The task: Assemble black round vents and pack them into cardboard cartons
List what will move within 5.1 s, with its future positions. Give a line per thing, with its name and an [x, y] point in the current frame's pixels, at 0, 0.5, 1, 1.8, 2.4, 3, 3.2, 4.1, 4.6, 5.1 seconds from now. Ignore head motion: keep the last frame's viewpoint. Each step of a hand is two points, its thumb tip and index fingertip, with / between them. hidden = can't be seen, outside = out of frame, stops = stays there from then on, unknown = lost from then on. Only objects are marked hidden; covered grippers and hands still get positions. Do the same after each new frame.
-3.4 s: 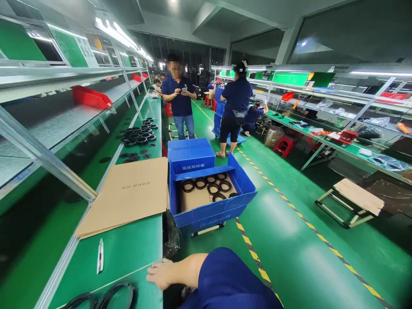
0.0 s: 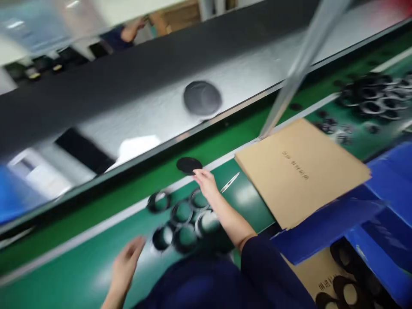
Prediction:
black round louvered vent: [189, 165] [131, 254] [108, 308] outside outside outside [132, 299] [200, 201] [208, 198] [141, 298]
left hand: [166, 207]/[164, 204] [103, 261]/[136, 238] [88, 291]/[117, 282] [101, 285]/[140, 267] [92, 302]/[136, 277] [95, 305]/[138, 286] [115, 291]/[145, 272] [132, 308]/[144, 297] outside outside
right hand: [196, 172]/[197, 174] outside [106, 306]/[113, 290] [123, 297]/[120, 293] [126, 303]/[121, 300] [134, 298]/[128, 289] outside/[130, 301] [190, 206]/[195, 186] [202, 194]/[214, 189] [129, 305]/[139, 269]

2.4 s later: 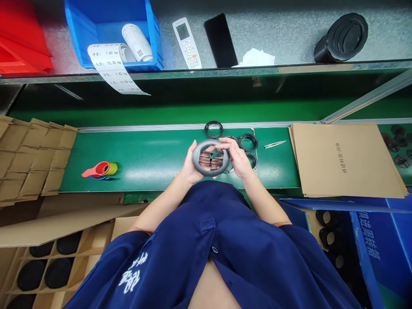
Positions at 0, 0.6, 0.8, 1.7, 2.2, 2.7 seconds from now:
black round louvered vent: [210, 158] [213, 160] [207, 159] [249, 138] [254, 141] [199, 169]
left hand: [197, 141]/[221, 144] [197, 144]/[220, 151] [196, 150]/[213, 152] [189, 172]/[196, 172] [194, 180]/[197, 184] [201, 198]/[187, 172]
right hand: [232, 144]/[216, 148] [231, 147]/[215, 148] [210, 175]/[206, 159] [240, 137]/[249, 127] [254, 134]/[260, 137] [197, 165]/[199, 154]

